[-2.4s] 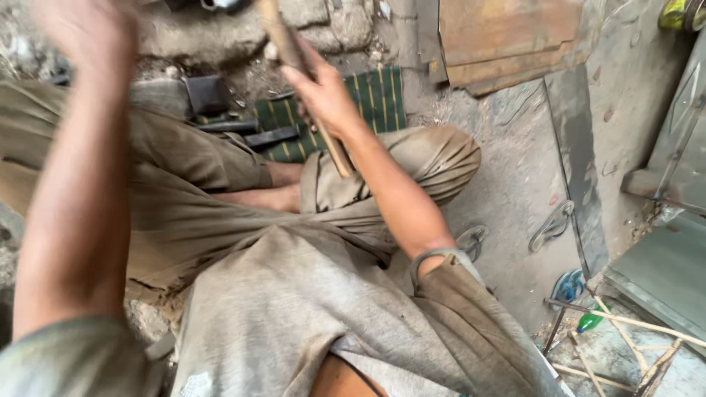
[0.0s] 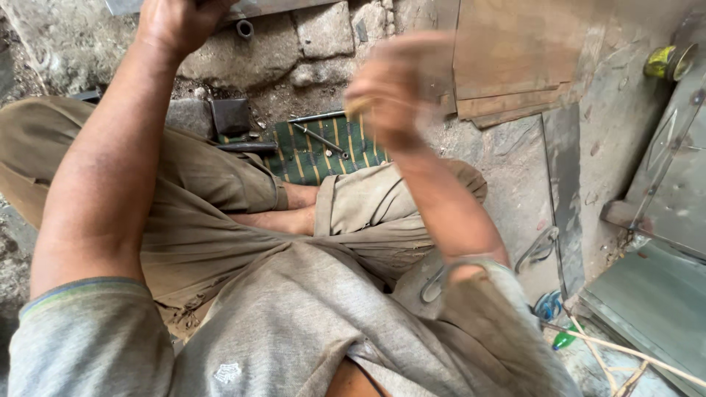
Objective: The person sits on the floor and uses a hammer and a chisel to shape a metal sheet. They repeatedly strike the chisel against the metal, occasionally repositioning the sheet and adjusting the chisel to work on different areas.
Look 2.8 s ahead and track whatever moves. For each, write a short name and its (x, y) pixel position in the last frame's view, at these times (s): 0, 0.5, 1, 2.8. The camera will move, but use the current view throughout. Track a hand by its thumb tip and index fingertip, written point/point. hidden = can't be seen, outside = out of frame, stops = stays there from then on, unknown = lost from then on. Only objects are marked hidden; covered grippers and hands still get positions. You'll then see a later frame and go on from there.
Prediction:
ball-peen hammer with wooden handle: (414, 61) (411, 71) (345, 55) (286, 43)
large grey metal sheet: (265, 4) (265, 4) (265, 4) outside
flat dark chisel: hidden hidden outside (283, 110)
right hand: (319, 61)/(334, 35) (377, 109)/(382, 99) (329, 62)/(336, 59) (298, 73)/(312, 68)

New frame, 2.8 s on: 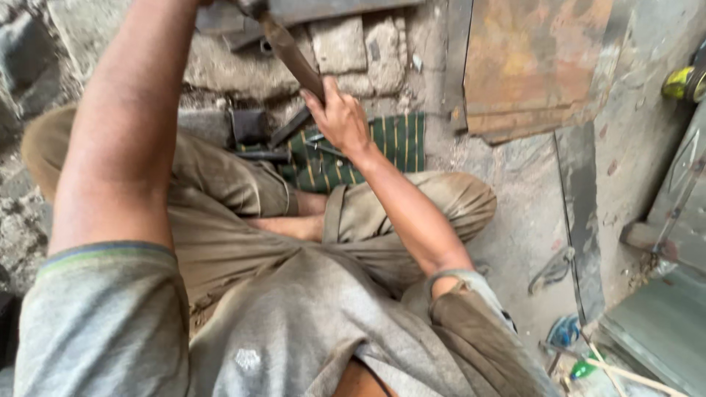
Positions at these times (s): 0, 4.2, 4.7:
ball-peen hammer with wooden handle: (296, 64) (344, 74) (370, 179)
large grey metal sheet: (320, 8) outside outside
thick round steel punch: (260, 156) (246, 4) (320, 33)
left hand: (234, 20)/(229, 4) outside outside/(330, 9)
right hand: (305, 92)/(320, 88) (340, 87)/(344, 83) (378, 160)/(363, 174)

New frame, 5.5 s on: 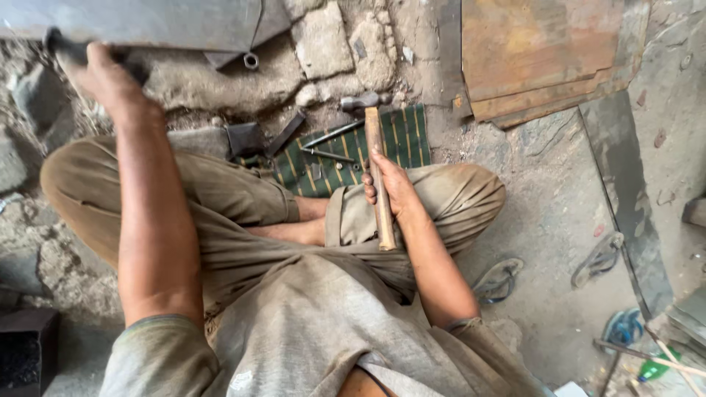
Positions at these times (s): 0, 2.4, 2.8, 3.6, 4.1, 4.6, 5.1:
ball-peen hammer with wooden handle: (377, 163) (362, 62) (391, 175) (357, 177) (348, 173) stops
large grey metal sheet: (143, 20) (143, 20) (143, 20) (143, 20) (309, 1) outside (261, 42)
thick round steel punch: (90, 57) (242, 160) stops
left hand: (117, 38)/(105, 40) outside (124, 40)/(139, 49) (204, 40)/(194, 41) (239, 44)/(229, 51) (198, 42)/(191, 46) (208, 54)/(195, 45)
right hand: (375, 151)/(369, 165) (364, 88)/(362, 102) (372, 156)/(367, 160) (361, 154)/(375, 136) outside/(372, 8) (337, 16)/(336, 22) (352, 24)/(355, 38)

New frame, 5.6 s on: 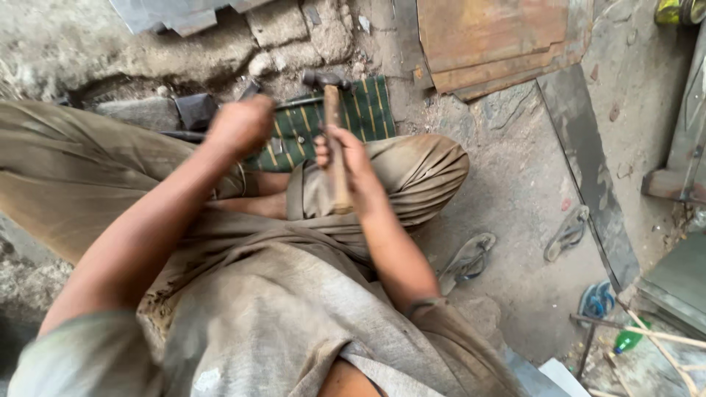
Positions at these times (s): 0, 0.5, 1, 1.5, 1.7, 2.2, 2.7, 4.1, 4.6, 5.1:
ball-peen hammer with wooden handle: (335, 141) (327, 103) (371, 72) (280, 69) (239, 24) (220, 41) (310, 131) (332, 92) (439, 56) (307, 58)
large grey metal sheet: (182, 11) (182, 11) (182, 11) outside outside outside outside outside stops
thin pointed steel punch: (243, 82) (172, 10) (210, 8) (97, 3) hidden hidden hidden outside outside (131, 62)
left hand: (259, 120)/(256, 111) outside (217, 23)/(208, 15) (135, 3)/(124, 9) outside/(129, 1) outside (92, 22)/(75, 18) outside (225, 13)/(215, 4) (151, 35)/(148, 34)
right hand: (329, 130)/(321, 135) (332, 156)/(334, 148) (323, 112)/(317, 88) (314, 112)/(313, 119) (313, 104)/(305, 103) (270, 82)/(277, 99) (328, 125)/(315, 150) (353, 128)/(337, 143) (347, 110)/(342, 92) (330, 103)/(327, 115)

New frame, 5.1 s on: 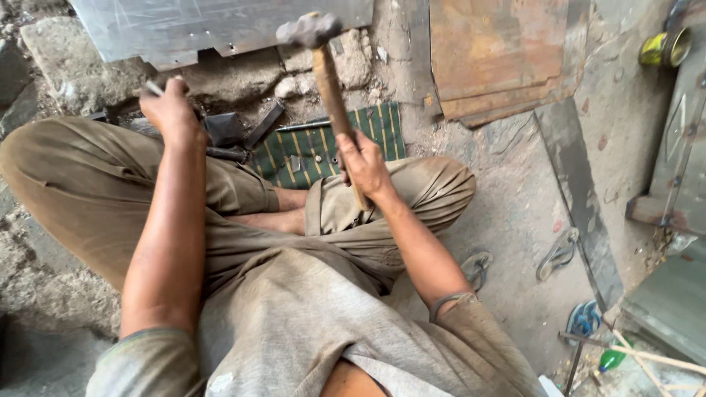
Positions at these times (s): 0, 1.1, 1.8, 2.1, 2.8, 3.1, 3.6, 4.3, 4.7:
ball-peen hammer with wooden handle: (334, 105) (332, 143) (339, 141) (347, 137) (391, 101) (354, 104) (325, 109) (278, 94) (327, 151)
large grey metal sheet: (221, 24) (154, 44) (178, 41) (177, 39) (177, 39) (177, 39) (158, 26) (133, 21) (146, 27)
thin pointed steel punch: (158, 92) (62, 95) (60, 84) (70, 73) (211, 45) (245, 43) (158, 78) (134, 51) (82, 54)
left hand: (177, 68)/(174, 66) (45, 65)/(44, 68) (71, 69)/(71, 73) (73, 58)/(75, 52) (209, 33)/(193, 11) (248, 47)/(240, 49) (167, 59)/(173, 77) (149, 36)/(147, 49) (93, 36)/(59, 36)
right hand: (342, 137)/(337, 146) (343, 149)/(333, 171) (347, 147)/(333, 169) (353, 148)/(339, 168) (398, 150)/(371, 152) (334, 124)/(332, 124) (333, 140)/(329, 153) (299, 125)/(300, 139) (334, 152)/(324, 173)

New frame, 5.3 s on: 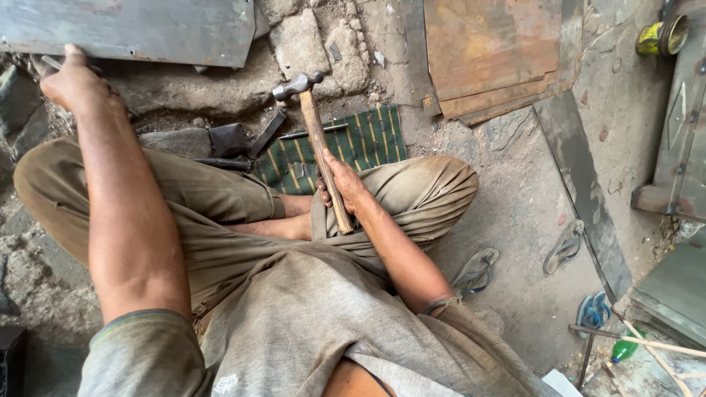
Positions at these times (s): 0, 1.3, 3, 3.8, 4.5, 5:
ball-peen hammer with wooden handle: (320, 149) (337, 102) (350, 222) (350, 222) (350, 222) (324, 150)
large grey metal sheet: (132, 28) (128, 26) (340, 16) (191, 4) (187, 31) (190, 37)
thin pointed steel punch: (61, 66) (119, 59) hidden hidden (98, 89) (135, 83)
left hand: (65, 51)/(64, 56) (133, 55)/(129, 47) (280, 116)/(308, 119) (137, 98)/(138, 112) (113, 65)/(118, 72) (159, 66)/(160, 80)
right hand: (327, 151)/(320, 175) (345, 135)/(339, 146) (406, 163)/(398, 150) (387, 130)/(380, 121) (320, 73)/(322, 65) (320, 154)/(333, 133)

